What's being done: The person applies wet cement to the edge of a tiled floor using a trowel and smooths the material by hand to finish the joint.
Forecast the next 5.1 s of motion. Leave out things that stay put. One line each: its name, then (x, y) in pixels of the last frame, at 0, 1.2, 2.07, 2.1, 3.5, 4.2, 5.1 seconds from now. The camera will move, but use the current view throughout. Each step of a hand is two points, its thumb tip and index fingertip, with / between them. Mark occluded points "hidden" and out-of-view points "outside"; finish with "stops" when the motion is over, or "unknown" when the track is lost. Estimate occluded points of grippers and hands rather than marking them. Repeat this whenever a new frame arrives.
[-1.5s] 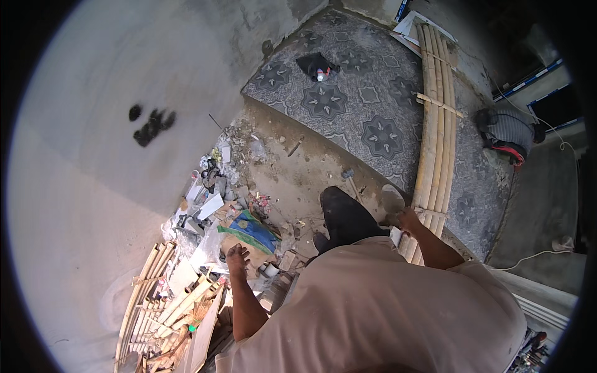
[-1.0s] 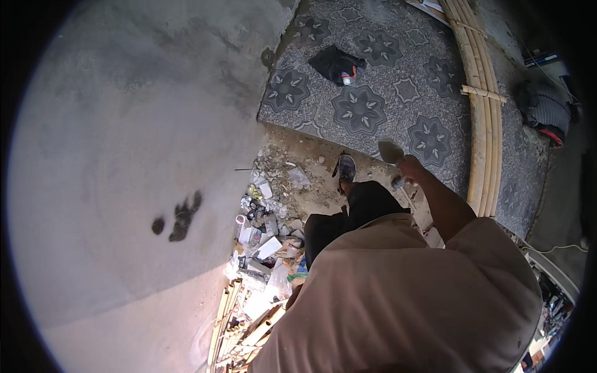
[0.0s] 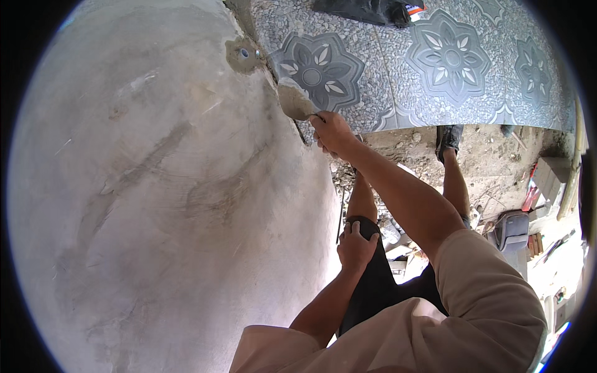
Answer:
steel trowel with wooden handle: (298, 104) (236, 82) (237, 59) (237, 56) (261, 49) (261, 56) (266, 63)
right hand: (312, 119)/(311, 128) (254, 95)/(252, 109) (251, 71)/(243, 81) (250, 67)/(241, 76) (269, 56)/(269, 67) (280, 61)/(291, 71) (302, 93)/(299, 84)

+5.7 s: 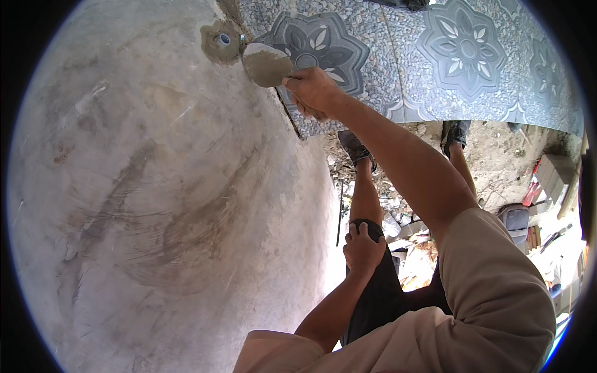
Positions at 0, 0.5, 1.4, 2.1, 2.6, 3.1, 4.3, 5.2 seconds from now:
steel trowel with wooden handle: (271, 67) (259, 75) (237, 75) (266, 72) (253, 39) outside (287, 62) (411, 149)
left hand: (380, 239)/(362, 223) (380, 239)/(362, 223) (381, 237)/(363, 223) (380, 238)/(361, 223) (380, 239)/(362, 224) (387, 237)/(370, 221) (381, 238)/(364, 224) (371, 227)/(354, 215)
right hand: (284, 84)/(291, 93) (281, 74)/(284, 89) (261, 76)/(256, 95) (276, 88)/(270, 97) (268, 54)/(270, 56) (285, 19)/(286, 18) (312, 77)/(313, 74) (423, 179)/(426, 169)

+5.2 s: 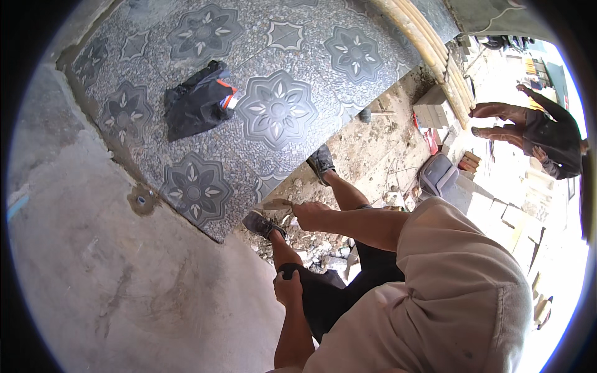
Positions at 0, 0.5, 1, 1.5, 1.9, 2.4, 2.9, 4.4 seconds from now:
steel trowel with wooden handle: (280, 205) (420, 144) (441, 229) (405, 245) (442, 241) (453, 232) (487, 200) (485, 134)
left hand: (295, 271)/(281, 272) (264, 263)/(262, 259) (223, 167)/(218, 161) (297, 187)/(292, 180) (415, 118)/(405, 111) (412, 133)/(404, 131) (466, 83)/(460, 79) (469, 188)/(467, 189)
right hand: (301, 217)/(300, 210) (428, 169)/(425, 164) (435, 243)/(430, 248) (390, 261)/(390, 257) (436, 243)/(433, 248) (448, 233)/(449, 237) (484, 204)/(482, 206) (490, 155)/(489, 152)

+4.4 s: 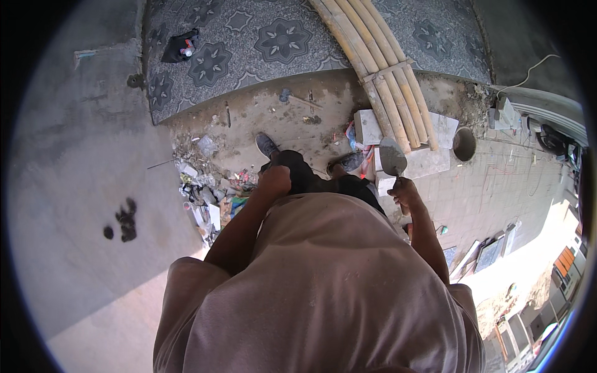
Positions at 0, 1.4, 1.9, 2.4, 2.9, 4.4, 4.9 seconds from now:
steel trowel with wooden handle: (393, 159) (293, 107) (294, 103) (307, 91) (306, 85) (300, 82) (326, 79)
rubber mallet with wooden handle: (295, 98) (297, 98) (293, 114) stops
left hand: (285, 177)/(283, 178) (290, 130)/(291, 120) (292, 133)/(295, 122) stops
right hand: (387, 190)/(392, 188) (310, 108)/(303, 104) (308, 105)/(308, 103) (315, 92)/(321, 90) (315, 84)/(319, 80) (309, 83)/(317, 80) (334, 80)/(342, 77)

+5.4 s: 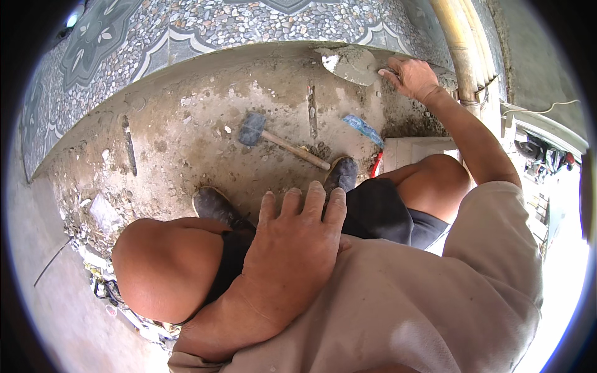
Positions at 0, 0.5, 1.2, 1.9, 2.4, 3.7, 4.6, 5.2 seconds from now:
steel trowel with wooden handle: (354, 66) (320, 80) (313, 63) (224, 67) (254, 58) (250, 62) (250, 53) (262, 43)
left hand: (339, 237)/(335, 192) (346, 251)/(339, 201) (336, 259)/(330, 217) (313, 275)/(309, 235) (311, 271)/(309, 232) (319, 258)/(321, 219) (328, 256)/(329, 219) (326, 257)/(329, 217)
right hand: (379, 70)/(389, 66) (343, 80)/(352, 74) (338, 70)/(351, 63) (260, 92)/(280, 94) (291, 83)/(292, 74) (280, 88)/(284, 79) (278, 73)/(288, 72) (286, 74)/(297, 89)

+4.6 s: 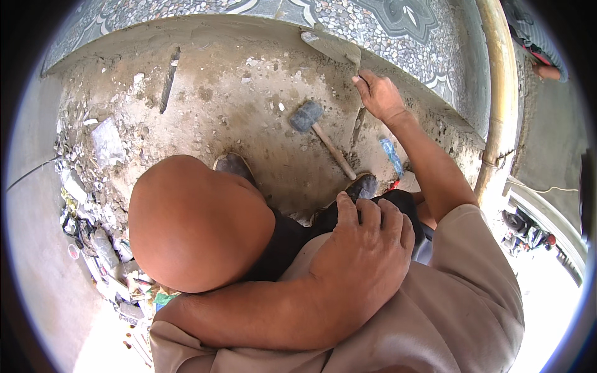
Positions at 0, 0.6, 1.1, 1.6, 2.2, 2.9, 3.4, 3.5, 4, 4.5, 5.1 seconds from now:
steel trowel with wooden handle: (337, 50) (361, 49) (329, 50) (340, 65) (343, 51) (346, 72) (260, 58) (256, 49) (212, 41) (166, 59) (162, 31)
left hand: (387, 249)/(394, 218) (384, 250)/(394, 216) (383, 251)/(390, 219) (384, 253)/(393, 221) (386, 252)/(394, 220) (381, 249)/(388, 215) (371, 256)/(365, 236) (375, 255)/(367, 237) (366, 246)/(351, 229) (336, 240)/(324, 223) (326, 242)/(317, 226)
right hand: (355, 79)/(360, 82) (369, 84)/(370, 101) (344, 85)/(352, 90) (360, 91)/(365, 88) (357, 87)/(366, 88) (363, 101)/(369, 95) (286, 79)/(294, 76) (277, 72)/(284, 69) (231, 63)/(239, 58) (185, 74)/(192, 68) (179, 55)/(186, 49)

